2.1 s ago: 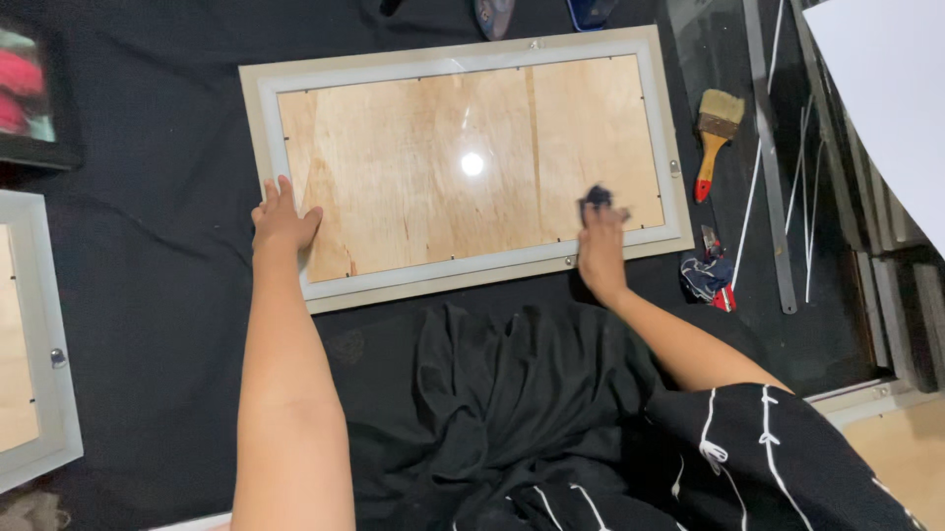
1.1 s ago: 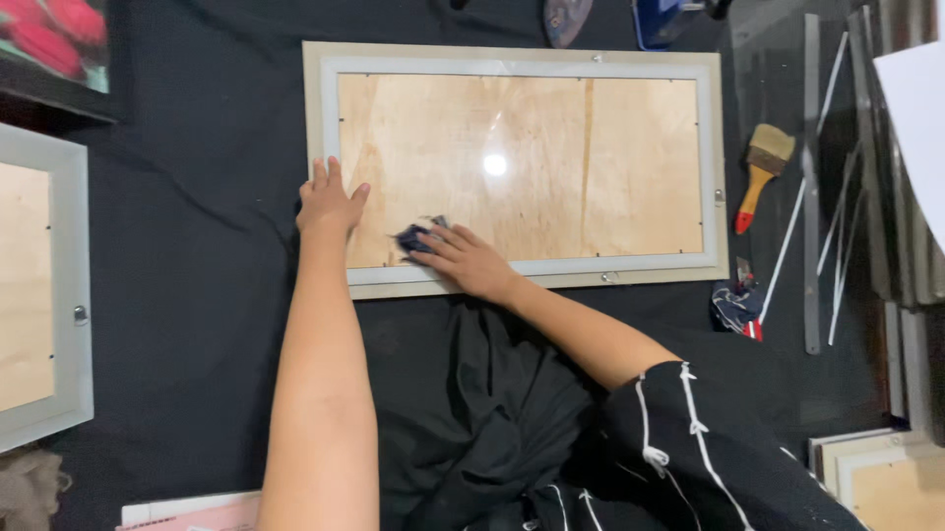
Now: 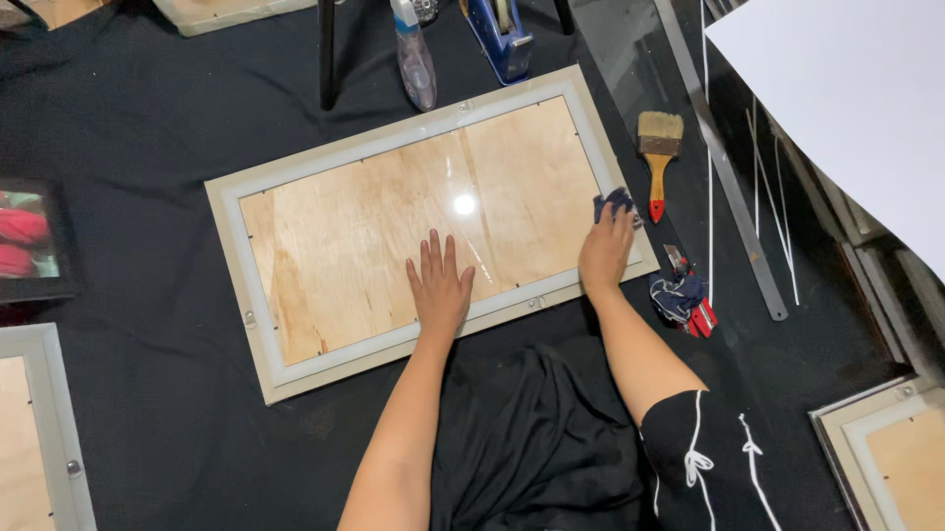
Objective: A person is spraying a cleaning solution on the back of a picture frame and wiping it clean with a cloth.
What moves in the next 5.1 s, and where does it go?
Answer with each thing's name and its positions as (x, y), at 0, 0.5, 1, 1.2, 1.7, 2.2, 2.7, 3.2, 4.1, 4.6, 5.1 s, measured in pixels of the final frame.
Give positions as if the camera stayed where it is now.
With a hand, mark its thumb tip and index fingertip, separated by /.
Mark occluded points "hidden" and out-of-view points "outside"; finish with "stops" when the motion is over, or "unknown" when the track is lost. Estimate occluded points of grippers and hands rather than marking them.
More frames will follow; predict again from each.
small dark blue cloth: (616, 208) (559, 151) (565, 79) (587, 126) (601, 183) (559, 69) (595, 219) (551, 99) (540, 208) (499, 100) (520, 259)
right hand: (598, 226)/(608, 203) (546, 173)/(550, 150) (550, 94)/(559, 69) (574, 149)/(581, 122) (595, 204)/(599, 179) (549, 78)/(551, 63) (590, 249)/(580, 223) (539, 118)/(542, 95) (540, 230)/(524, 210) (491, 117)/(484, 98) (525, 285)/(505, 269)

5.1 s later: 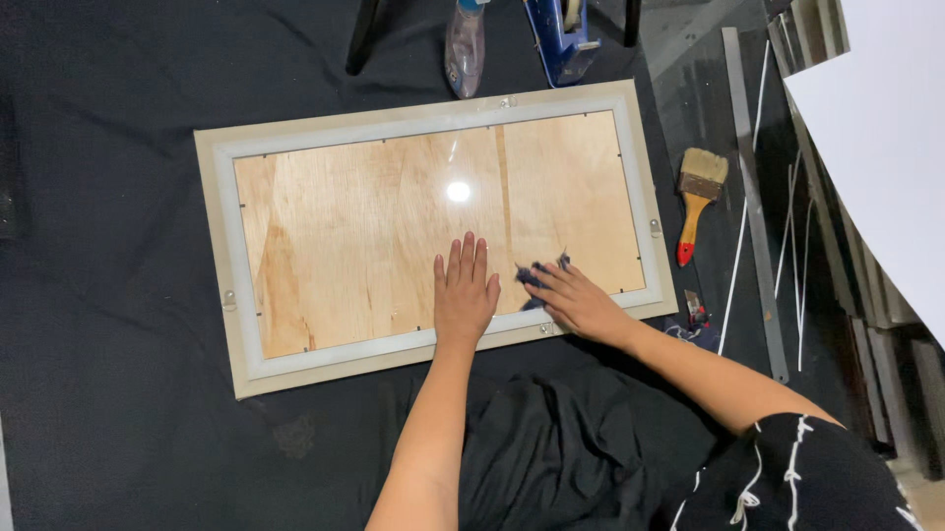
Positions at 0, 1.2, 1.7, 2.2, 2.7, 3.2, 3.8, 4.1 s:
small dark blue cloth: (542, 280) (504, 250) (481, 109) (471, 298) (441, 123) (426, 228) (398, 156) (399, 121)
left hand: (498, 275)/(483, 241) (484, 275)/(477, 244) (485, 271)/(477, 242) (444, 271)/(433, 245) (421, 281)/(400, 248) (411, 276)/(396, 249) (349, 274)/(340, 246) (346, 272)/(338, 244)
right hand: (543, 308)/(524, 288) (505, 275)/(488, 254) (466, 122)/(462, 98) (479, 336)/(458, 319) (440, 147)/(429, 122) (432, 260)/(411, 234) (409, 184)/(387, 161) (394, 142)/(384, 113)

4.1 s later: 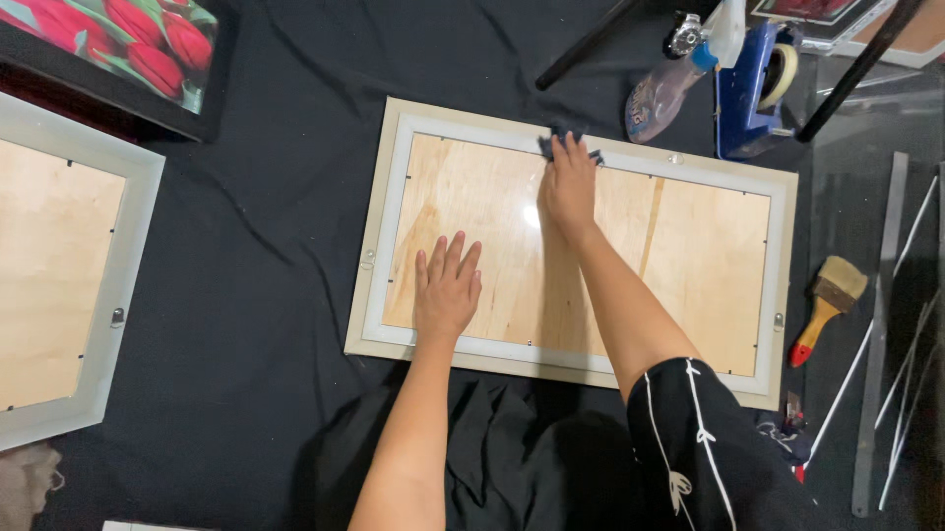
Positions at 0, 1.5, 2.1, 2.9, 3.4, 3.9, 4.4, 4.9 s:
small dark blue cloth: (565, 148) (462, 323) (474, 245) (482, 201) (473, 190) (437, 263) (454, 125) (387, 310)
left hand: (479, 272)/(478, 244) (438, 253)/(440, 244) (503, 275)/(500, 228) (488, 236)/(500, 210) (480, 233)/(490, 205) (441, 294)/(453, 267) (486, 148)/(465, 113) (391, 345)/(397, 312)
right hand: (552, 165)/(554, 136) (458, 347)/(442, 320) (576, 292)/(587, 268) (576, 291)/(585, 267) (572, 288)/(584, 265) (571, 280)/(586, 263) stops

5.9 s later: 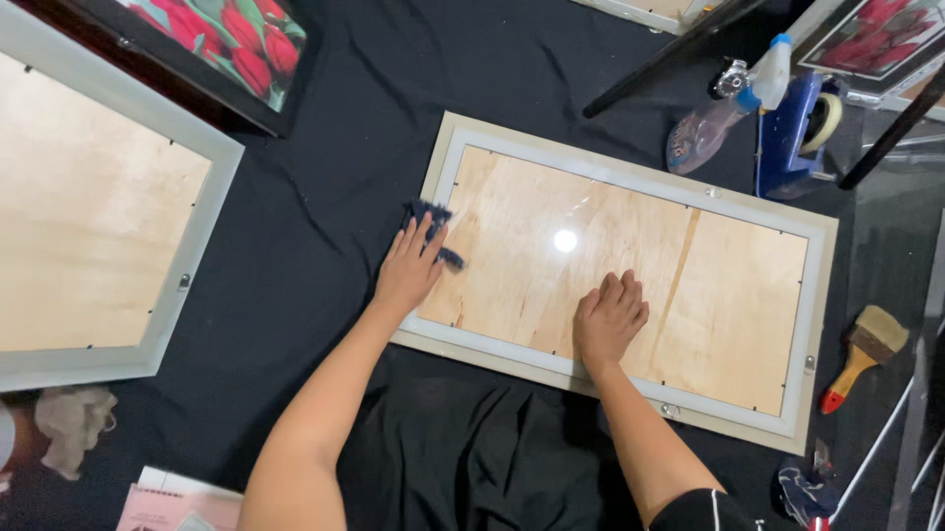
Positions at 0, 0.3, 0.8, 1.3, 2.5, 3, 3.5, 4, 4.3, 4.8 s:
small dark blue cloth: (433, 232) (402, 332) (466, 166) (453, 216) (505, 263) (539, 236) (559, 229) (565, 343) (586, 260) (615, 185)
left hand: (442, 261)/(447, 227) (408, 366)/(417, 336) (481, 179)/(474, 147) (468, 236)/(470, 205) (516, 286)/(528, 248) (551, 256)/(559, 218) (573, 247)/(577, 213) (568, 369)/(589, 339) (597, 277)/(600, 242) (629, 198)/(623, 162)
right hand: (595, 292)/(612, 277) (594, 294)/(612, 278) (597, 293)/(614, 279) (596, 293)/(612, 279) (597, 295)/(612, 280) (597, 295)/(611, 281) (596, 296)/(609, 281) (665, 327)/(675, 306) (686, 343)/(693, 315) (683, 339)/(691, 311)

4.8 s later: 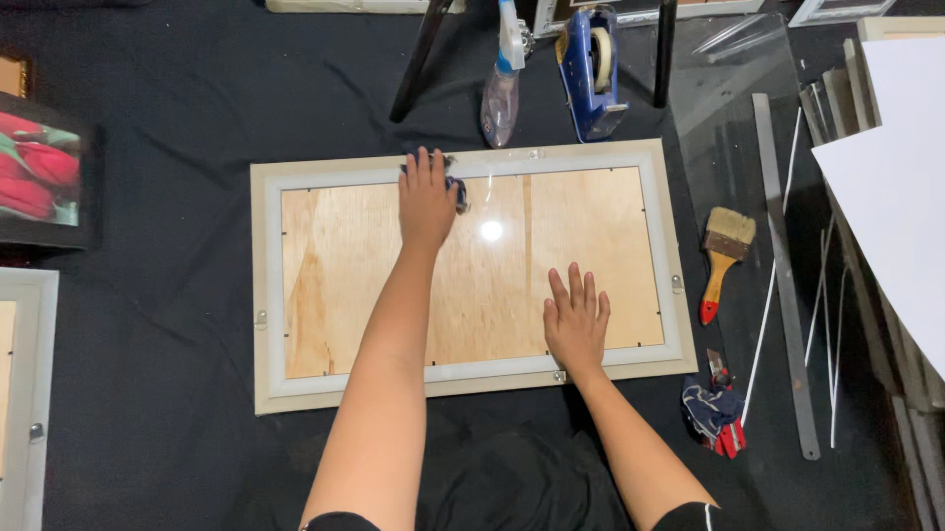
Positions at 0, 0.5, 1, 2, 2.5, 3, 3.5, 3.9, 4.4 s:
small dark blue cloth: (439, 178) (494, 348) (479, 171) (524, 175) (554, 267) (557, 294) (549, 173) (571, 242) (583, 232)
left hand: (456, 186)/(438, 154) (506, 367)/(513, 329) (488, 171)/(462, 144) (526, 180)/(530, 152) (568, 292)/(577, 262) (504, 287)/(487, 252) (499, 285)/(488, 252) stops
right hand: (548, 302)/(551, 273) (549, 306)/(552, 276) (548, 305)/(551, 277) (566, 300)/(583, 282) (584, 307)/(592, 287) (540, 306)/(563, 282) (539, 164)/(551, 148) (548, 265)/(561, 230) (568, 252)/(574, 222)

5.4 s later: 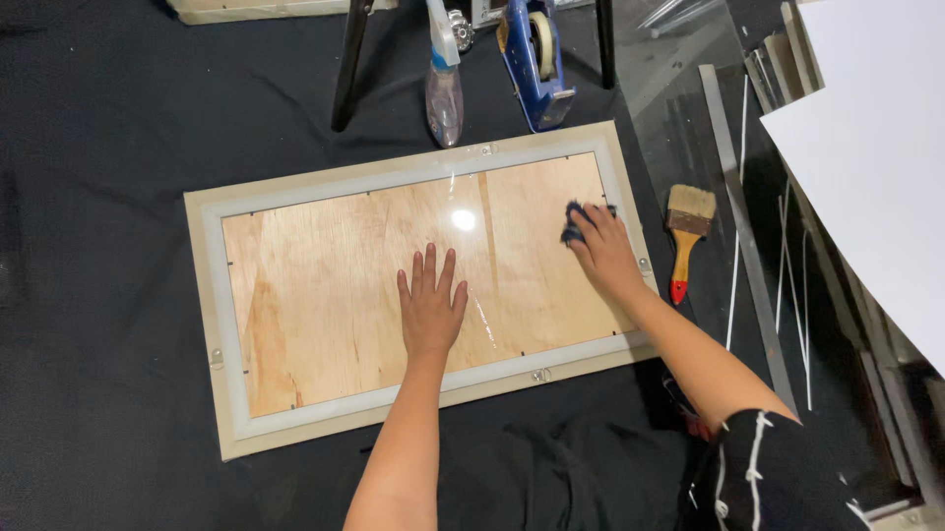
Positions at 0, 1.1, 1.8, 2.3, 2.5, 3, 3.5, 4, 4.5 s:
small dark blue cloth: (585, 223) (639, 299) (632, 298) (503, 330) (611, 301) (548, 321) (464, 349) (635, 308) (475, 354)
left hand: (464, 284)/(452, 252) (447, 320)/(439, 280) (455, 397)/(450, 346) (450, 391)/(447, 341) (450, 393)/(446, 342) (454, 394)/(450, 343) (428, 367)/(420, 342) (343, 375)/(316, 352) (228, 381)/(226, 377)
right hand: (570, 242)/(570, 213) (624, 301)/(651, 280) (621, 313)/(640, 285) (512, 356)/(491, 325) (601, 321)/(613, 290) (560, 344)/(538, 311) (462, 370)/(445, 343) (624, 329)/(632, 294) (475, 383)/(447, 360)

